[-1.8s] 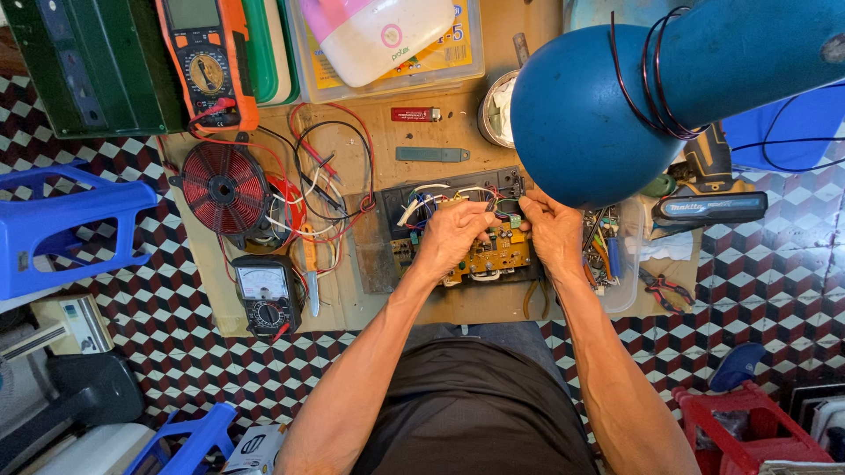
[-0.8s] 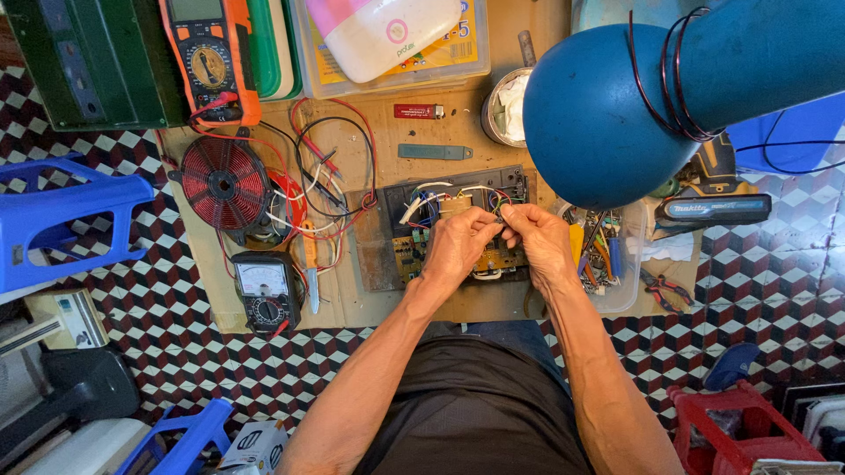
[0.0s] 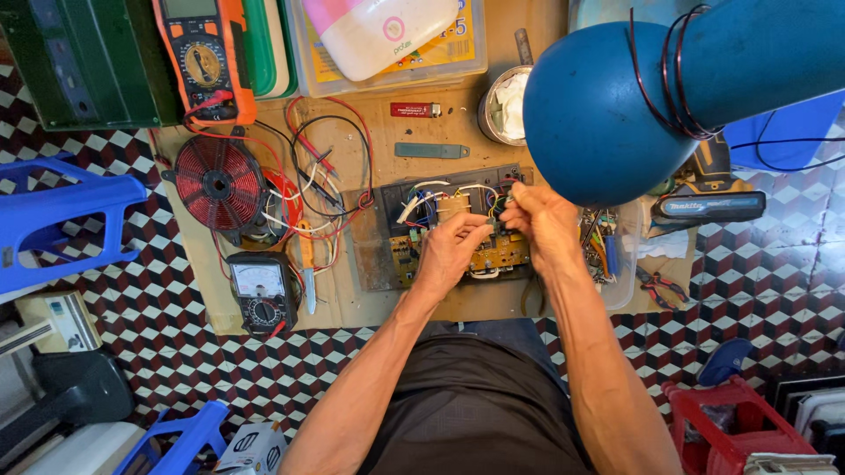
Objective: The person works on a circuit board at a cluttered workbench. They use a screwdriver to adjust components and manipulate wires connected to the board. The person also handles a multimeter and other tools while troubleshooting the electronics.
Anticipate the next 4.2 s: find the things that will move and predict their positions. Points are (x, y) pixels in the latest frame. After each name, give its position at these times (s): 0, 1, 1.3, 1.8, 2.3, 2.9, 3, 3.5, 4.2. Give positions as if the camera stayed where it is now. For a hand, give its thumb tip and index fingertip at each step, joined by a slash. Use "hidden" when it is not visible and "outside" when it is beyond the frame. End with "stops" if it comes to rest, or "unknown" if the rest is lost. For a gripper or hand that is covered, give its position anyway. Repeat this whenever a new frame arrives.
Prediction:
right hand: (521, 188)/(519, 197) (519, 199)/(510, 203) (516, 201)/(508, 205) (509, 203)/(503, 209) stops

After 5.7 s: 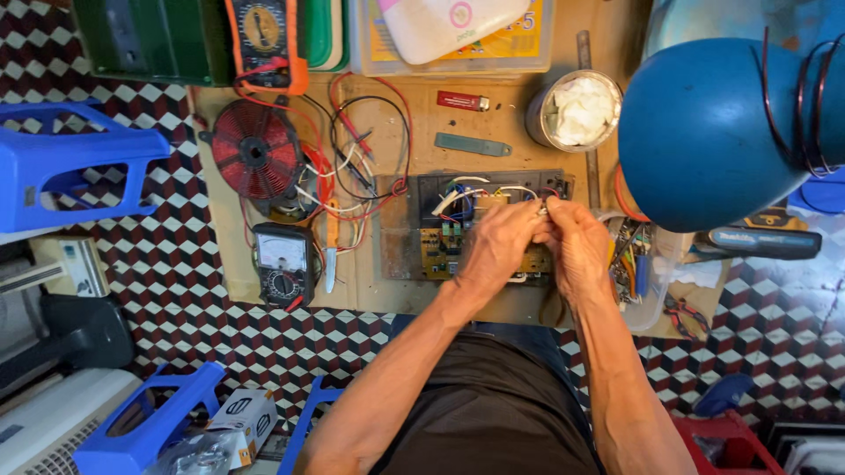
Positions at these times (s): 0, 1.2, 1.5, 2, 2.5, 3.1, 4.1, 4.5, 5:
blue-handled screwdriver: (642, 273) (642, 273) (642, 273) (642, 273) (642, 273) (642, 273) (669, 295) (681, 304) (503, 334)
red and black lead wire: (397, 189) (406, 175) (399, 175) (403, 178) (396, 185) (398, 185) (411, 220) (411, 220) (402, 185)
left hand: (533, 221)/(537, 198) (451, 190)/(455, 175) (451, 179)/(459, 173) (462, 194)/(465, 176) (452, 210)/(449, 207) (450, 206)/(451, 202) (385, 264)/(391, 252) (414, 249)/(417, 235) (452, 204)/(454, 201)
right hand: (555, 205)/(549, 209) (551, 355)/(547, 342) (543, 363)/(542, 350) (534, 362)/(535, 346) (530, 362)/(533, 347) (523, 357)/(527, 343) (650, 269)/(659, 267) (674, 314)/(695, 310) (496, 327)/(509, 315)

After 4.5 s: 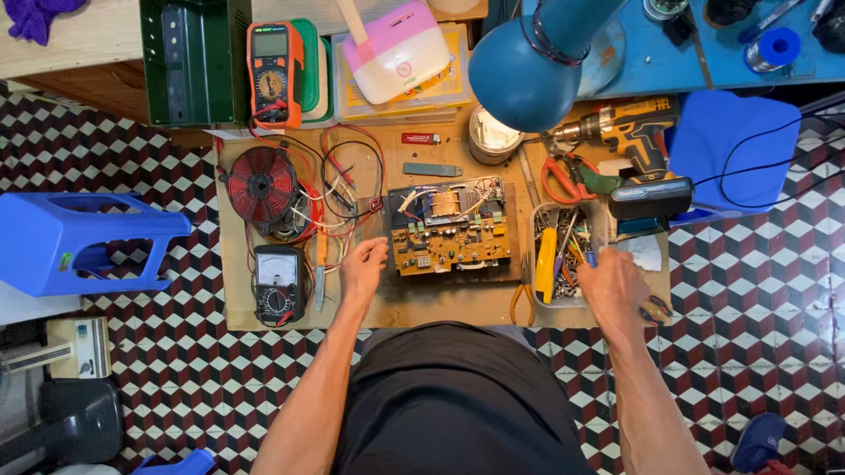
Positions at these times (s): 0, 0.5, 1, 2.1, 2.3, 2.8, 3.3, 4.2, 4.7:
blue-handled screwdriver: (588, 253) (423, 248) (412, 227) (350, 239) (333, 262) (386, 216) (398, 218) (397, 290) (401, 280)
red and black lead wire: (375, 206) (372, 206) (369, 207) (372, 213) (362, 208) (344, 203) stops
left hand: (381, 244)/(385, 239) (413, 223)/(416, 224) (412, 223)/(414, 228) (379, 218)/(387, 222) (341, 180)/(346, 184) (367, 226)/(386, 217) (371, 230)/(386, 220) (377, 291)/(388, 294) (395, 287)/(407, 284)
right hand: (588, 265)/(604, 261) (434, 252)/(444, 247) (435, 233)/(439, 236) (351, 250)/(364, 260) (337, 267)/(350, 280) (405, 219)/(412, 215) (425, 214)/(424, 219) (420, 296)/(419, 288) (421, 282)/(424, 282)

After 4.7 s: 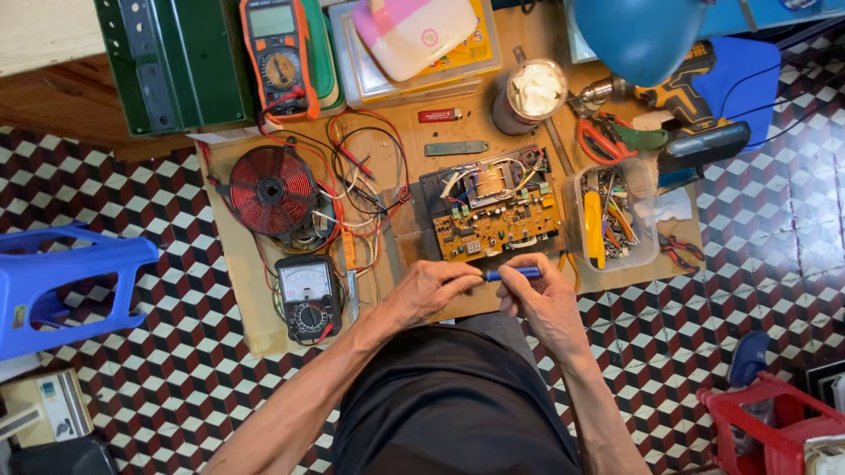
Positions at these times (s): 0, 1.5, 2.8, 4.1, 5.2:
blue-handled screwdriver: (508, 274) (489, 212) (464, 211) (476, 216) (464, 206)
left hand: (474, 282)/(479, 275) (457, 208)/(455, 214) stops
right hand: (508, 272)/(504, 270) (482, 212)/(491, 210) (459, 217)/(469, 216) (467, 217)/(475, 207) (457, 210)/(466, 204)

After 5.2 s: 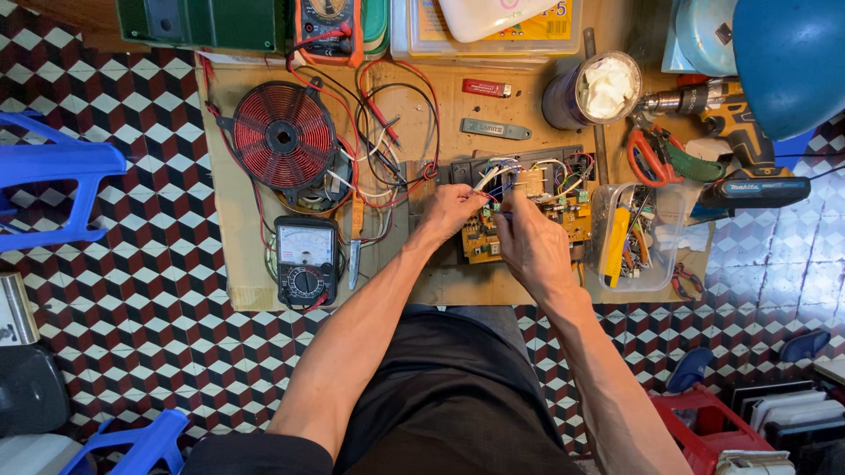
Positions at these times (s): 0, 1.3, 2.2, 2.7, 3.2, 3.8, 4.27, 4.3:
blue-handled screwdriver: (507, 211) (502, 219) (505, 221) (509, 223) (501, 218) (515, 229) stops
right hand: (498, 213)/(510, 209) (500, 232)/(509, 220) (503, 230)/(510, 214) (505, 235)/(511, 222) (498, 225)/(505, 215) (516, 230)/(523, 222) (521, 230)/(528, 228) (521, 230)/(528, 228)

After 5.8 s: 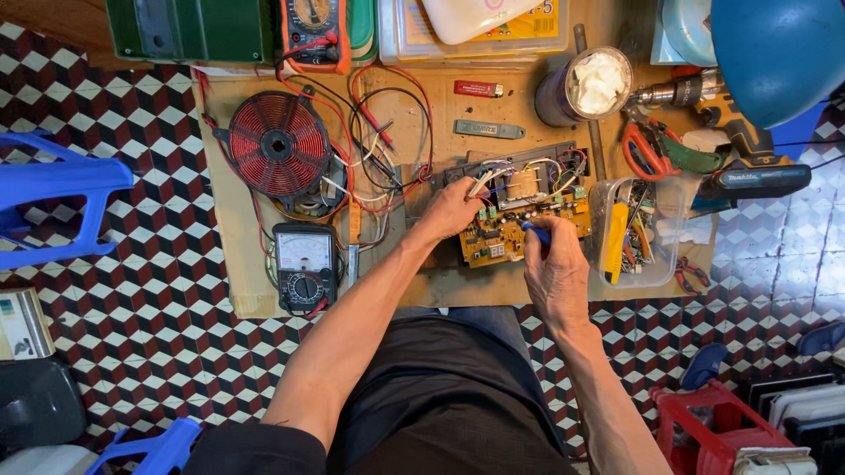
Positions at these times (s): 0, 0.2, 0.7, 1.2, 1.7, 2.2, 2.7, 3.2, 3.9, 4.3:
blue-handled screwdriver: (536, 231) (534, 230) (529, 226) (509, 212) (504, 209) (504, 215) (520, 222) (522, 224) (498, 208) (496, 206)
right hand: (530, 233)/(541, 221) (528, 231)/(538, 220) (524, 232)/(531, 221) (508, 213)/(522, 215) (511, 227)/(512, 213) (505, 222)/(512, 208) (513, 225)/(522, 213) (517, 222)/(525, 214) (501, 214)/(513, 211) (506, 228)/(502, 211)

